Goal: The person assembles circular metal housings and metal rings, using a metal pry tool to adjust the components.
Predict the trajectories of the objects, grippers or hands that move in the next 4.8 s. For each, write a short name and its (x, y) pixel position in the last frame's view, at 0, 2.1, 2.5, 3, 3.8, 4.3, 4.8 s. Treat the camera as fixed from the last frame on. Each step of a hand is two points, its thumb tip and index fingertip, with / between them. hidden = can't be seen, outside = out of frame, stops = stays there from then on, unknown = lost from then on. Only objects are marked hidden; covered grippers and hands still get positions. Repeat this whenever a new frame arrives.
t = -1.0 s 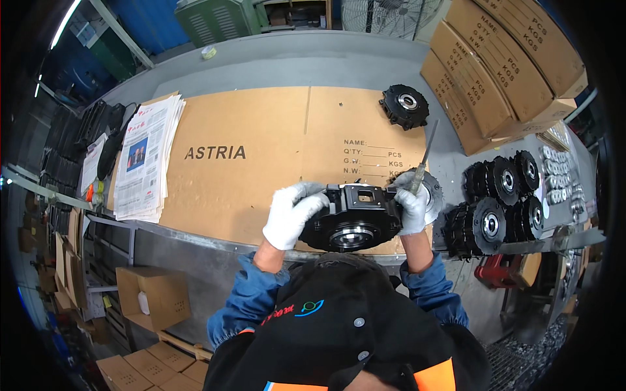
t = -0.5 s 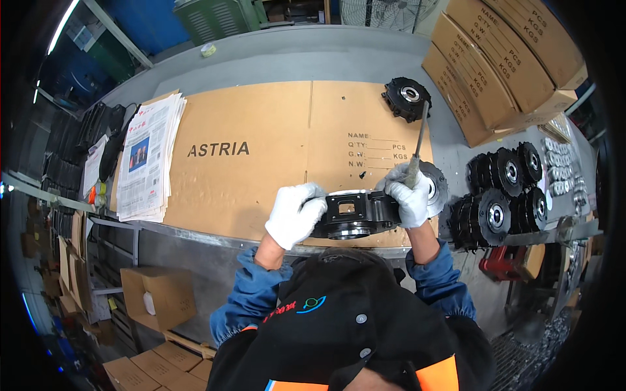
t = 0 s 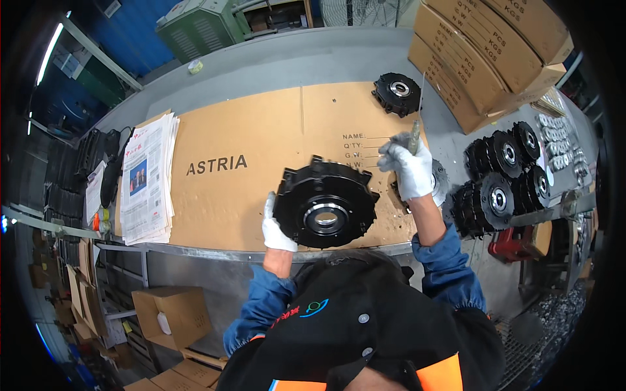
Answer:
black circular metal housing: (326, 205) (204, 158) stops
black circular metal housing: (434, 184) (434, 184) (434, 184) (436, 182) (437, 168) (418, 177) (412, 179)
flat metal pry tool with handle: (418, 119) (406, 212) (451, 204) (443, 196) (449, 189) (418, 223) (408, 216)
left hand: (274, 196)/(287, 186) (184, 168)/(177, 176) (376, 155)/(369, 158) (398, 149)/(388, 164) (395, 165)/(389, 170) (384, 172)/(369, 189) (383, 174)/(364, 190)
right hand: (390, 147)/(390, 139) (383, 222)/(387, 225) (437, 210)/(442, 205) (429, 205)/(429, 206) (442, 203)/(445, 196) (431, 238)/(429, 234) (419, 228)/(418, 225)

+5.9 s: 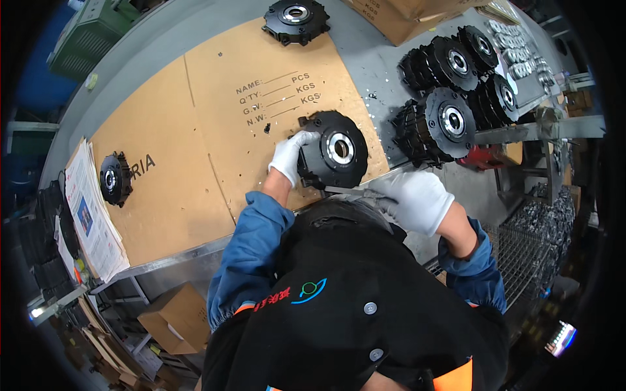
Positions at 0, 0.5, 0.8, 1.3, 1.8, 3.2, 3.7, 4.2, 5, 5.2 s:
black circular metal housing: (333, 151) (333, 158) (327, 153) (328, 152) (332, 155) (326, 147) (318, 145) (330, 148) (334, 156) (333, 158)
flat metal pry tool with handle: (358, 193) (363, 111) (376, 123) (381, 204) (361, 193) (329, 195) (383, 125) (300, 90) (336, 93) (346, 94)
left hand: (310, 133)/(315, 133) (287, 129)/(295, 130) (291, 135)/(294, 134) (288, 130)/(289, 131) (297, 130)/(296, 132) (289, 121)/(290, 121) (255, 109)/(281, 123) (276, 109)/(291, 115) (299, 148)/(301, 150) (292, 142)/(298, 141)
right hand: (389, 202)/(380, 187) (361, 135)/(366, 132) (370, 142)/(374, 140) (401, 215)/(396, 202) (376, 206)/(376, 204) (349, 207)/(349, 207) (380, 147)/(388, 144) (314, 107)/(318, 107) (341, 117)/(345, 115) (348, 119)/(352, 117)

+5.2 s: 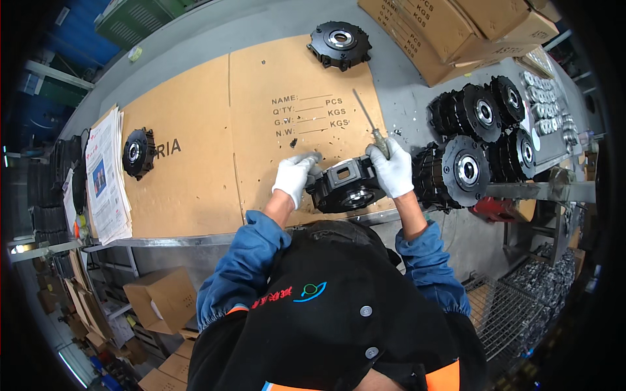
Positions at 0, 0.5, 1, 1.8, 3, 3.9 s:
flat metal pry tool with handle: (372, 125) (383, 132) (388, 139) (384, 152) (361, 208) (367, 217)
left hand: (313, 160)/(319, 160) (331, 172)/(329, 176) (313, 179)/(319, 167) (324, 208)/(322, 176) (339, 215)/(331, 197) (334, 206)/(319, 187)
right hand: (368, 150)/(374, 149) (378, 154)/(382, 155) (382, 161)/(384, 160) (375, 175)/(381, 172) (387, 239)/(375, 213) (388, 242)/(378, 217)

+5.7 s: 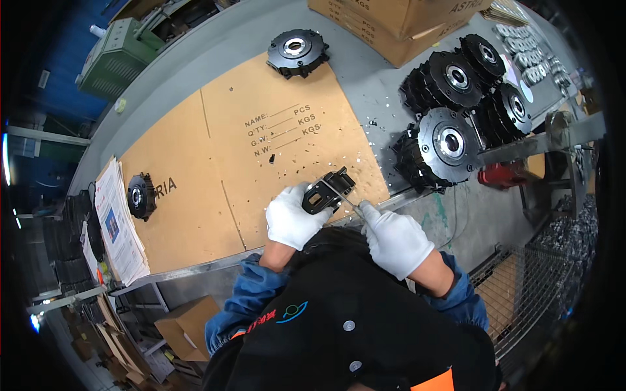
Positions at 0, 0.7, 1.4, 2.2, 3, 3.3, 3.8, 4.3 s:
black circular metal housing: (327, 192) (314, 197) (329, 196) (322, 184) (288, 202) (285, 206) (289, 211) (291, 206)
flat metal pry tool with handle: (350, 203) (356, 191) (369, 162) (317, 169) (291, 216) (280, 231) (283, 241) (323, 214)
left hand: (328, 210)/(309, 190) (314, 208)/(297, 184) (329, 209)/(322, 190) (321, 206)/(309, 182) (267, 224)/(262, 197) (274, 231)/(260, 204) (283, 237)/(274, 213) (280, 230)/(271, 200)
right hand: (370, 229)/(365, 212) (377, 212)/(375, 193) (382, 182)/(381, 167) (345, 198)/(338, 176) (321, 244)/(304, 221) (311, 261)/(293, 237) (308, 269)/(292, 245) (342, 241)/(341, 221)

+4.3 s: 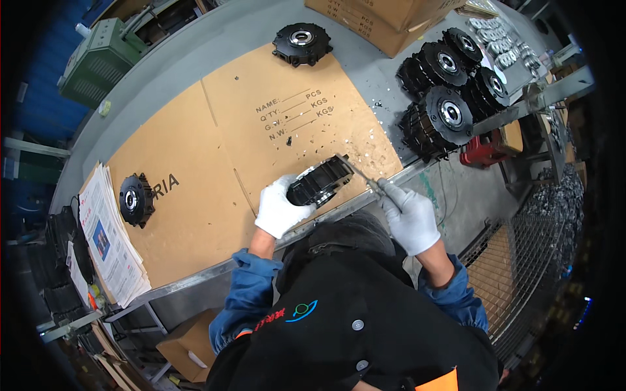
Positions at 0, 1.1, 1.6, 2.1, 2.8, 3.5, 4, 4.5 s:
black circular metal housing: (320, 182) (337, 177) (338, 178) (346, 184) (345, 160) (344, 162) stops
flat metal pry tool with handle: (364, 177) (372, 187) (364, 158) (347, 171) (377, 158) (377, 161) (364, 171) (369, 160)
left hand: (313, 207)/(296, 179) (341, 192)/(319, 173) (341, 192)/(321, 175) (349, 198)/(334, 180) (332, 178)/(316, 150) (325, 179)/(318, 153) (334, 191)/(322, 171) (341, 185)/(325, 167)
right hand: (385, 200)/(382, 181) (396, 204)/(380, 184) (385, 184)/(380, 164) (368, 183)/(359, 173) (399, 181)/(392, 162) (400, 189)/(395, 165) (388, 194)/(379, 174) (394, 187)/(384, 162)

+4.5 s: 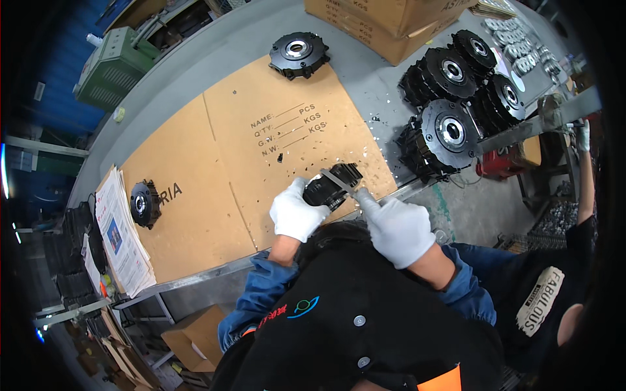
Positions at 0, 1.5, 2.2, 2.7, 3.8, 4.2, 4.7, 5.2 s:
black circular metal housing: (331, 187) (312, 190) (315, 193) (320, 192) (314, 191) (312, 178) (318, 176) (321, 174)
flat metal pry tool with handle: (345, 187) (388, 137) (378, 126) (384, 122) (358, 135) (367, 119) (358, 114) (365, 130)
left hand: (323, 208)/(309, 188) (276, 221)/(275, 185) (277, 223)/(286, 194) (276, 212)/(290, 189) (269, 229)/(276, 193) (273, 206)/(285, 176) (272, 188)/(287, 175) (269, 183)/(289, 170)
right hand: (371, 217)/(362, 189) (378, 162)/(381, 159) (378, 164)/(368, 157) (387, 164)/(376, 155) (363, 168)/(357, 161) (366, 143)/(361, 141) (362, 137)/(363, 142) (368, 145)/(371, 149)

